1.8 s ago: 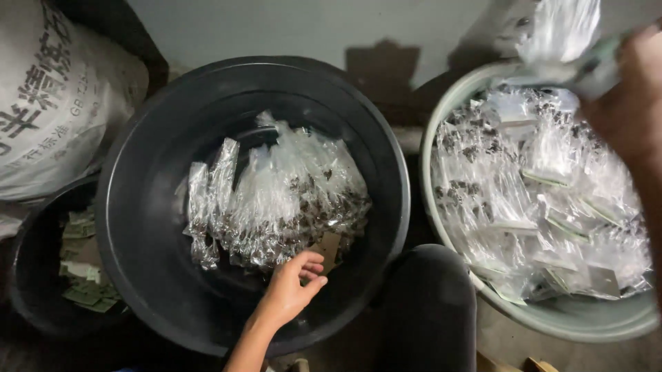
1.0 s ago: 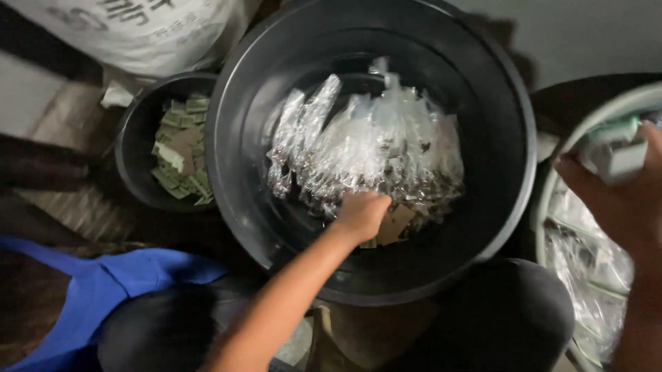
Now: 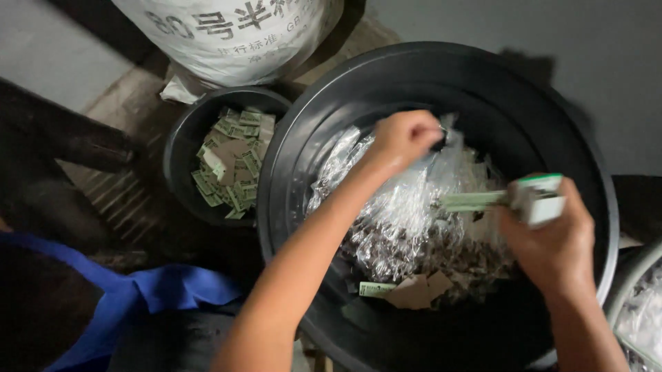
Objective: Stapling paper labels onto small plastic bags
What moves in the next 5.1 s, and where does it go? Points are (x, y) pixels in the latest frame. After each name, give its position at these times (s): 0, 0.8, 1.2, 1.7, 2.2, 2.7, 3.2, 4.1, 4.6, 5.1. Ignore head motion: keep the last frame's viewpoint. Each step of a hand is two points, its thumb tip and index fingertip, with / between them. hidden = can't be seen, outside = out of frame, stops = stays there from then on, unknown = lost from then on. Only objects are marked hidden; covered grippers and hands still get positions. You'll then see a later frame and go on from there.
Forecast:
green and white stapler: (536, 198) (530, 185) (590, 204) (564, 206) (537, 192) (551, 189) (604, 187) (594, 191) (606, 203) (543, 190)
green paper label: (471, 200) (465, 176) (501, 175) (484, 190) (482, 222) (466, 189) (522, 162) (500, 178) (517, 188) (491, 224)
bunch of small clear plastic bags: (440, 170) (452, 141) (490, 206) (470, 235) (475, 266) (457, 222) (488, 176) (490, 199) (487, 228) (487, 256)
small clear plastic bag: (333, 167) (333, 167) (333, 167) (333, 167) (333, 167) (333, 167) (343, 159) (478, 207) (489, 239) hidden
left hand: (439, 141)/(439, 141) (445, 153)/(432, 160) (516, 210)/(493, 163) (476, 206)/(481, 202) (487, 233)/(484, 221) (460, 199)/(454, 195) (334, 171)/(336, 166) (499, 225)/(470, 173) (504, 226)/(513, 193) (495, 237)/(491, 228)
right hand: (501, 208)/(524, 202) (490, 191)/(518, 183) (530, 189)/(553, 187) (525, 195)/(544, 185) (539, 173)/(534, 187) (515, 185)/(523, 177) (547, 173)/(581, 154) (530, 193)/(550, 184) (538, 200)/(562, 186) (532, 173)/(525, 192)

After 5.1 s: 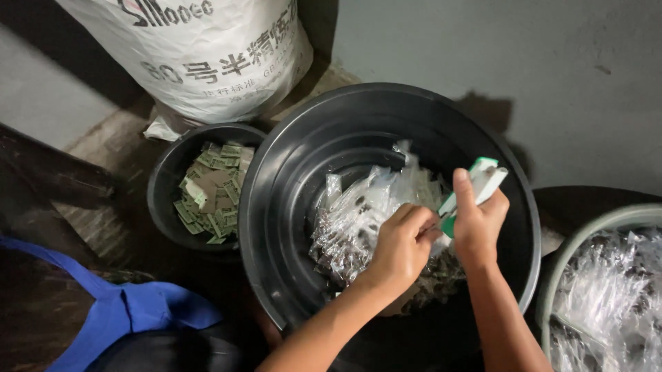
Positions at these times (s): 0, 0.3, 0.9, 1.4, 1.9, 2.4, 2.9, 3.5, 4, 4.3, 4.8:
green and white stapler: (473, 190) (504, 186) (576, 193) (572, 190) (517, 182) (491, 187) (508, 187) (504, 195) (492, 191) (485, 188) (477, 191)
green paper label: (437, 221) (426, 207) (535, 160) (519, 155) (457, 174) (432, 177) (445, 172) (438, 177) (448, 217) (433, 212) (430, 221)
bunch of small clear plastic bags: (437, 248) (426, 251) (495, 184) (479, 179) (448, 209) (423, 209) (439, 211) (425, 223) (444, 249) (421, 255) (429, 259)
left hand: (441, 231)/(435, 223) (413, 213)/(409, 214) (384, 184)/(380, 183) (386, 193)/(373, 189) (381, 158)/(382, 172) (407, 132)/(397, 139) (461, 192)/(442, 165) (444, 200)/(458, 181) (453, 225)/(451, 210) (438, 223)/(426, 218) (437, 233)/(426, 228)
right hand: (462, 177)/(460, 193) (471, 181)/(482, 179) (537, 178)/(563, 163) (526, 176)/(558, 157) (479, 191)/(501, 183) (451, 197)/(473, 182) (466, 190)/(482, 186) (457, 199)/(477, 191) (484, 172)/(482, 186) (479, 170)/(477, 186) (466, 171)/(468, 195)

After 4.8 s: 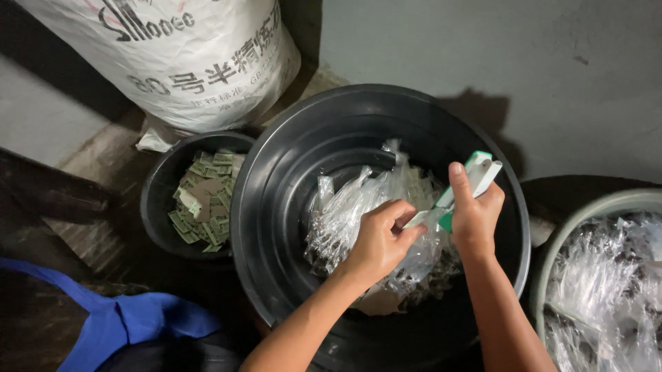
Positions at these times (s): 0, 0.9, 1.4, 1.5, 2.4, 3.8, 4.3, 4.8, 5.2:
green and white stapler: (467, 187) (477, 185) (456, 189) (474, 183) (434, 201) hidden outside (634, 318) (503, 199)
green paper label: (422, 219) (416, 215) (415, 218) (406, 215) hidden hidden outside hidden hidden
bunch of small clear plastic bags: (422, 256) (413, 251) (416, 265) (403, 258) (399, 222) hidden outside hidden hidden
green paper label: hidden hidden hidden hidden hidden hidden (350, 298) (362, 286) (373, 284)
left hand: (429, 230)/(418, 226) (419, 231)/(412, 217) (425, 233)/(415, 218) (414, 235)/(404, 217) (394, 218)/(381, 200) (365, 306)/(373, 290) (344, 303)/(349, 287) (370, 280)/(374, 272) (370, 274)/(361, 275)
right hand: (454, 168)/(458, 191) (465, 166)/(468, 179) (441, 178)/(450, 186) (447, 173)/(460, 177) (418, 212)/(431, 203) unknown

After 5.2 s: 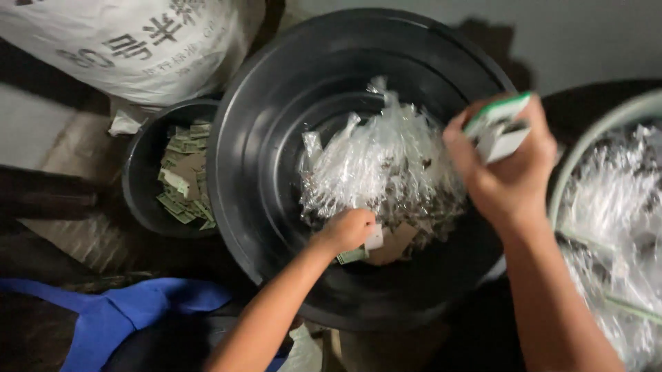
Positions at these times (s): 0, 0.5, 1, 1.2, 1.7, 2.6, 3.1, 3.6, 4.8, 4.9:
green and white stapler: (499, 126) (525, 133) (584, 125) (572, 120) (566, 119) (517, 128) (499, 131) (471, 126) (493, 119) (473, 129)
green paper label: (372, 236) (458, 124) (504, 114) (489, 117) (487, 113) (437, 128) (446, 134) (432, 170) (430, 119) (417, 129)
bunch of small clear plastic bags: hidden hidden hidden hidden (380, 141) (428, 156) (421, 193) (432, 210) (424, 146) (413, 153)
small clear plastic bag: hidden hidden hidden hidden hidden hidden hidden hidden (355, 152) (358, 120)
left hand: (369, 226)/(359, 228) (432, 113)/(439, 116) (416, 232)/(421, 216) (411, 212)/(406, 208) (372, 126)/(373, 125) (444, 140)/(425, 71) (430, 148)/(443, 136) (438, 174)/(433, 168) (337, 129)/(344, 138) (346, 115)/(344, 121)
right hand: (454, 129)/(473, 124) (491, 125)/(503, 121) (530, 116)/(550, 109) (517, 119)/(533, 112) (510, 119)/(525, 114) (457, 134)/(485, 121) (453, 135)/(478, 123) (462, 99)/(473, 131) (454, 130)/(478, 117) (442, 142)/(462, 126)

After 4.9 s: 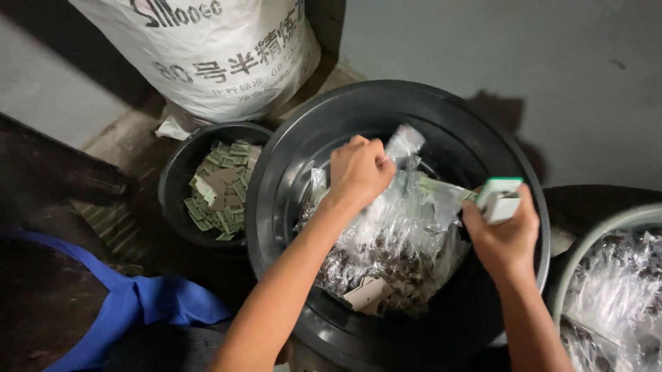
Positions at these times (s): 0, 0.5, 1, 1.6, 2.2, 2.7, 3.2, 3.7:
green and white stapler: (499, 199) (517, 201) (522, 205) (486, 191) (505, 198) (572, 195) (557, 198) (557, 196)
green paper label: (447, 189) (456, 187) (463, 196) (450, 220) (455, 189) (516, 164) (501, 174) (498, 173)
bunch of small clear plastic bags: (440, 210) (444, 211) (440, 224) (446, 257) (440, 224) (479, 186) (469, 197) (469, 201)
small clear plastic bag: (395, 170) (433, 208) (435, 224) hidden hidden hidden hidden hidden
left hand: (386, 164)/(382, 168) (439, 224)/(415, 200) (447, 220)/(455, 198) (450, 222)/(450, 219) (435, 194)/(442, 186) (377, 214)/(373, 202) (369, 202)/(374, 202) (388, 192)/(391, 202)
right hand: (468, 205)/(489, 195) (473, 200)/(488, 193) (477, 209)/(495, 197) (473, 174)/(475, 193) (470, 205)/(492, 197) (527, 183)/(555, 170) (515, 192)/(535, 180) (514, 190)/(536, 181)

